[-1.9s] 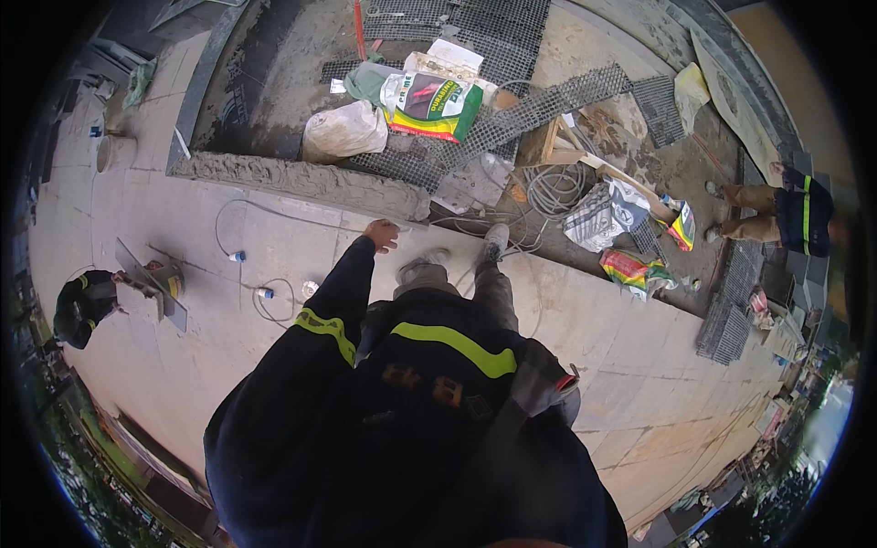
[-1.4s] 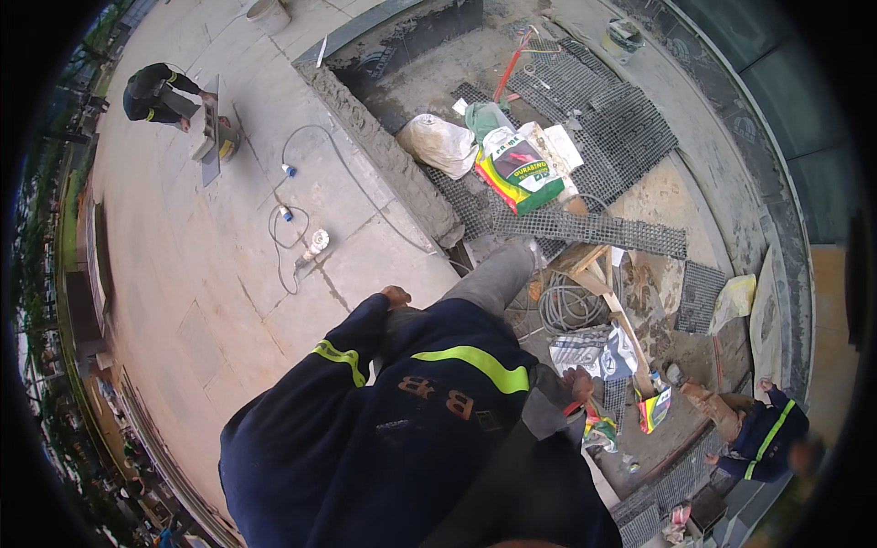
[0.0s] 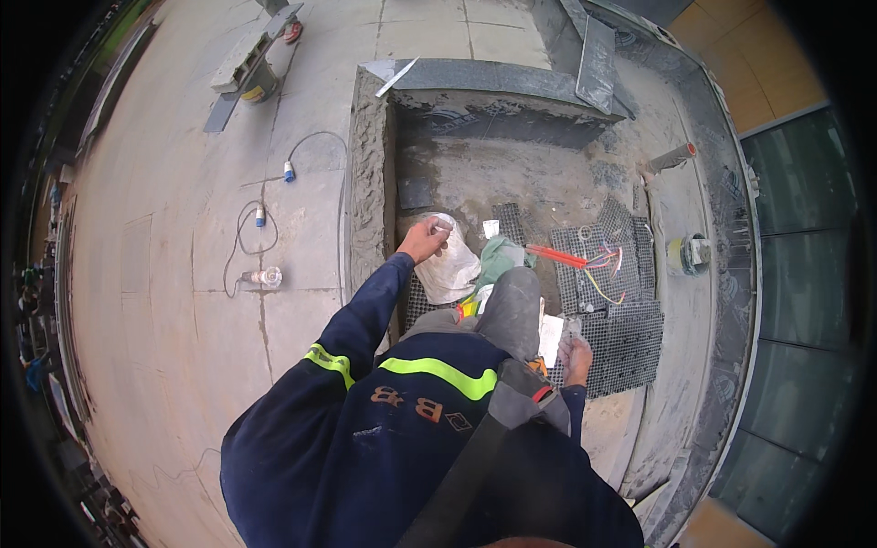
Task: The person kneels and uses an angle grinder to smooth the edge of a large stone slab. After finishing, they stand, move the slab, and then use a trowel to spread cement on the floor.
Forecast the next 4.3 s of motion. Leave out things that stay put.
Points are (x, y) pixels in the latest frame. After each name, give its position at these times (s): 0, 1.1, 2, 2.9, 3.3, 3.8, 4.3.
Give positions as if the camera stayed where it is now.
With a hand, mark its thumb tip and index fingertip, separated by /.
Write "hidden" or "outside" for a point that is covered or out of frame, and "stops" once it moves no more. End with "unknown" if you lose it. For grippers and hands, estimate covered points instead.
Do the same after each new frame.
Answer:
thin flat grey strip: (397, 77) (408, 74) (564, 61) (664, 101) (711, 117) (752, 160) (764, 165)
left hand: (443, 232)/(445, 231) (394, 95)/(385, 88) (547, 74)/(543, 73) (662, 98)/(656, 97) (710, 116)/(708, 116) (751, 157)/(750, 158) (765, 163)/(762, 162)
right hand: (569, 338)/(567, 334) (570, 161)/(567, 164) (514, 212)/(513, 216) (672, 221)/(667, 221) (661, 235)/(658, 237) (685, 249)/(684, 251) (755, 233)/(751, 235)

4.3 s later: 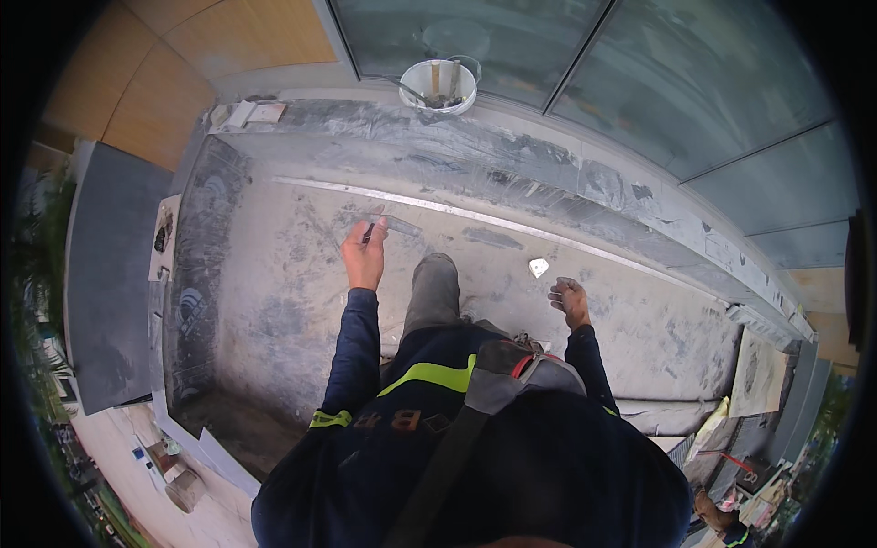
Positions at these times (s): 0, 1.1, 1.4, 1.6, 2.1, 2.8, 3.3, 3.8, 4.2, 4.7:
thin flat grey strip: (392, 223) (406, 82) stops
pointed trowel with black and yellow handle: hidden hidden hidden hidden hidden (435, 68) (460, 82) (460, 89) (387, 96) (315, 314)
left hand: (382, 220)/(381, 227) (413, 126)/(417, 124) (405, 168)/(408, 170) (409, 161)/(411, 161) (463, 103)/(465, 97) (437, 68)/(435, 64) (447, 89)/(455, 79) (442, 94)/(443, 95) (397, 112)/(396, 115) (339, 327)/(339, 333)
right hand: (559, 284)/(556, 283) (495, 243)/(496, 247) (482, 246)/(482, 250) (483, 257)/(483, 261) (468, 278)/(469, 282) (468, 187)/(469, 191) (465, 101)/(459, 101) (454, 111)/(460, 111) (468, 95)/(478, 97) (438, 57)/(437, 62)

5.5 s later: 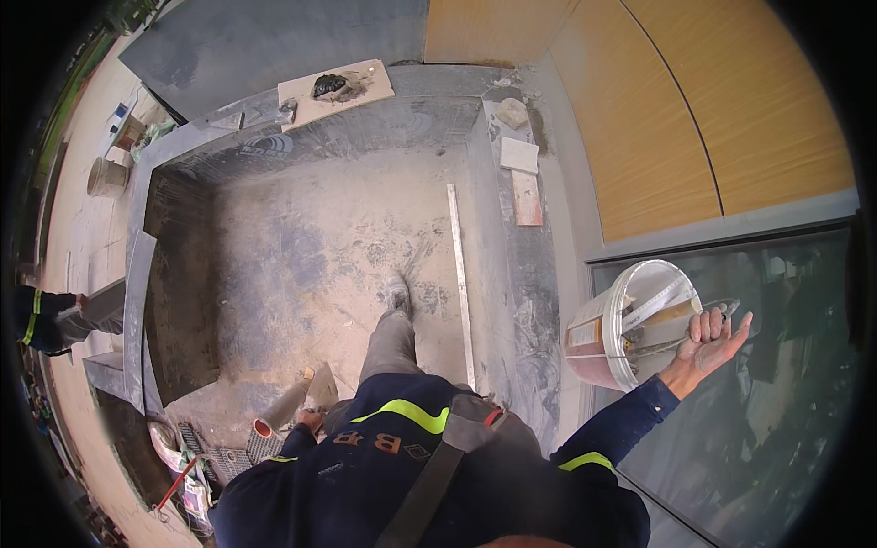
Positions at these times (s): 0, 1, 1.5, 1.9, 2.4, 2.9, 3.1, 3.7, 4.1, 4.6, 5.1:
thin flat grey strip: (650, 307) outside (396, 43) (394, 51) (394, 51) (394, 51) (394, 51) (394, 51) (394, 51) hidden hidden
white plastic tool bucket: (632, 326) outside (400, 37) (394, 46) (394, 46) (394, 46) (394, 46) (394, 46) (394, 46) hidden hidden
pointed trowel with black and yellow handle: (321, 392) (330, 273) (336, 232) (289, 214) (264, 296) (214, 314) (219, 316) (273, 233) (237, 157) (212, 181) (192, 281)
left hand: (324, 416)/(321, 419) (340, 286)/(339, 298) (358, 234)/(358, 242) (307, 219)/(324, 217) (283, 293)/(299, 284) (241, 297)/(248, 273) (250, 299)/(252, 282) (275, 242)/(285, 234) (262, 173)/(280, 166) (246, 185)/(254, 193) (234, 291)/(237, 297)
right hand: (752, 315)/(726, 315) outside (418, 22)/(424, 33) (424, 39)/(429, 44) (346, 100)/(344, 104) (269, 174)/(267, 182) (286, 167)/(282, 173) (369, 103)/(368, 104) (333, 87)/(331, 97) (253, 173)/(259, 190) (199, 265)/(205, 264)

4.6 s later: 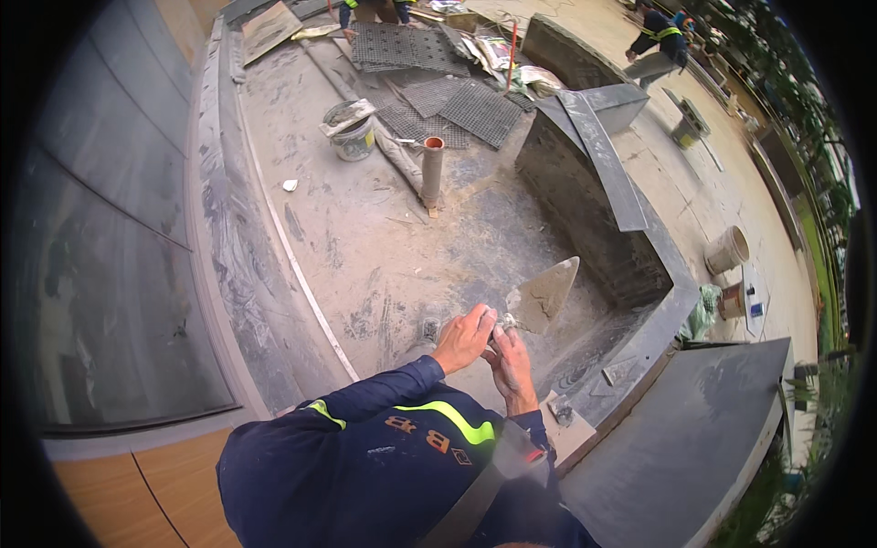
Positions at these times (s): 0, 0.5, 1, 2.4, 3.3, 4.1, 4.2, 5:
pointed trowel with black and yellow handle: (539, 301) (524, 218) (535, 179) (374, 95) (329, 34) (271, 21) (271, 19) (256, 18)
rectangular plastering float: (348, 116) (348, 116) (348, 116) (343, 120) (290, 55) (248, 37) (248, 34) (230, 37)
left hand: (492, 314)/(487, 315) (466, 232)/(464, 230) (420, 180)/(418, 183) (318, 130)/(318, 132) (255, 60)/(260, 62) (249, 40)/(257, 38) (248, 37)/(256, 36) (224, 39)/(228, 38)
right hand: (499, 331)/(491, 322) (524, 234)/(520, 239) (527, 187)/(528, 190) (364, 106)/(369, 108) (318, 46)/(321, 48) (262, 29)/(261, 34) (262, 28)/(261, 32) (257, 17)/(258, 21)

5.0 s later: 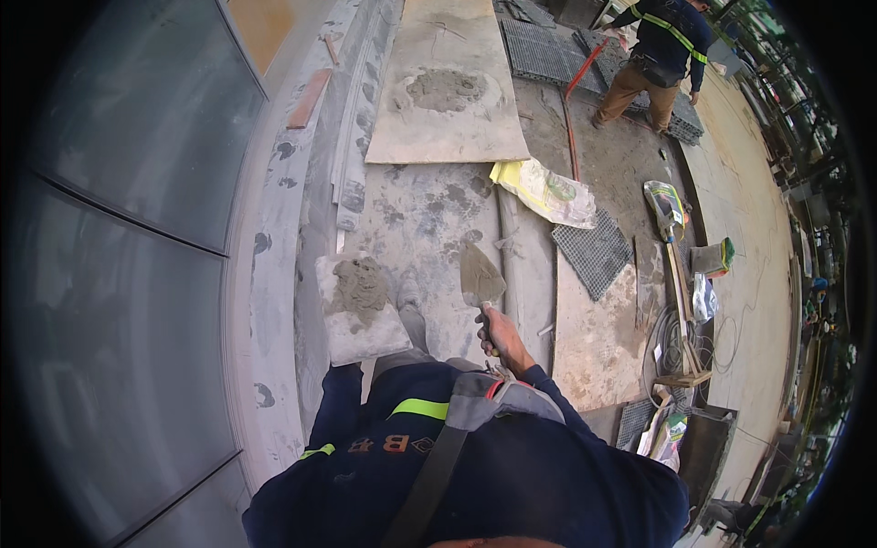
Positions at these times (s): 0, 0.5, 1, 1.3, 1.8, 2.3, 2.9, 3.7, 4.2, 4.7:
pointed trowel with black and yellow handle: (481, 282) (450, 89) (454, 60) (451, 55) (448, 51) (460, 18) (472, 39) (464, 7) (450, 2) (494, 46)
rectangular plastering float: (360, 306) (430, 74) (451, 42) (448, 41) (448, 34) (433, 19) (415, 2) (394, 14) outside outside
left hand: (337, 302)/(354, 284) (401, 90)/(412, 90) (424, 62)/(429, 66) (424, 63)/(428, 67) (423, 57)/(427, 62) (409, 48)/(416, 52) (392, 36)/(400, 40) (365, 49)/(374, 52) (396, 21)/(407, 25) (410, 25)/(422, 30)
right hand: (487, 305)/(479, 324) (470, 112)/(480, 122) (468, 71)/(475, 78) (461, 63)/(468, 71) (466, 58)/(474, 65) (467, 30)/(471, 38) (493, 42)/(503, 46) (464, 20)/(472, 27) (456, 15)/(461, 23) (513, 56)/(520, 63)

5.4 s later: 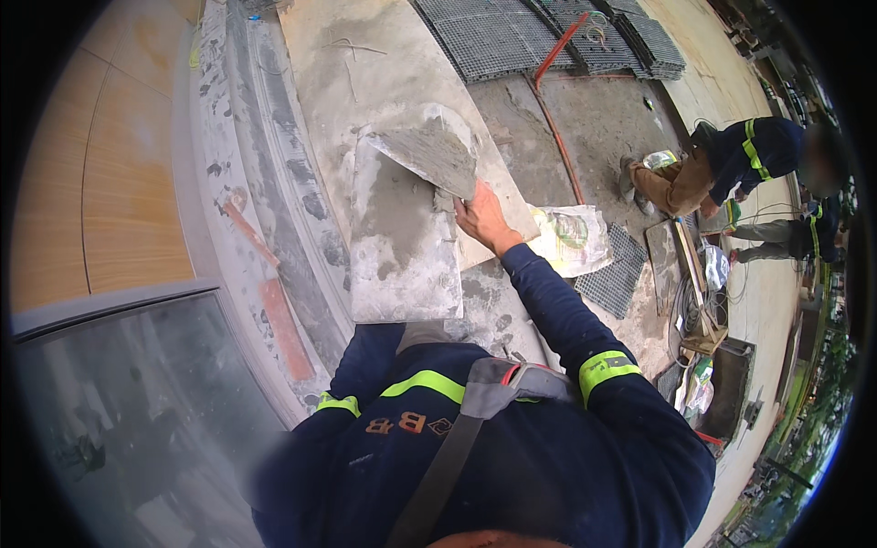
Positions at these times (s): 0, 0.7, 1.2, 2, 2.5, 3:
pointed trowel with black and yellow handle: (433, 159) (419, 109) (458, 168) (428, 100) (430, 93) (454, 136)
rectangular plastering float: (404, 230) (369, 177) (357, 159) (359, 218) (367, 212) (379, 177)
left hand: (372, 247)/(390, 233) (330, 195)/(348, 186) (328, 201)/(344, 192) (340, 205)/(356, 200) (349, 199)/(367, 194) (369, 166)/(370, 170)
right hand: (455, 198)/(456, 181) (452, 116)/(459, 137) (489, 166)/(511, 187) (444, 133)/(456, 132) (447, 132)/(456, 132) (469, 146)/(461, 140)

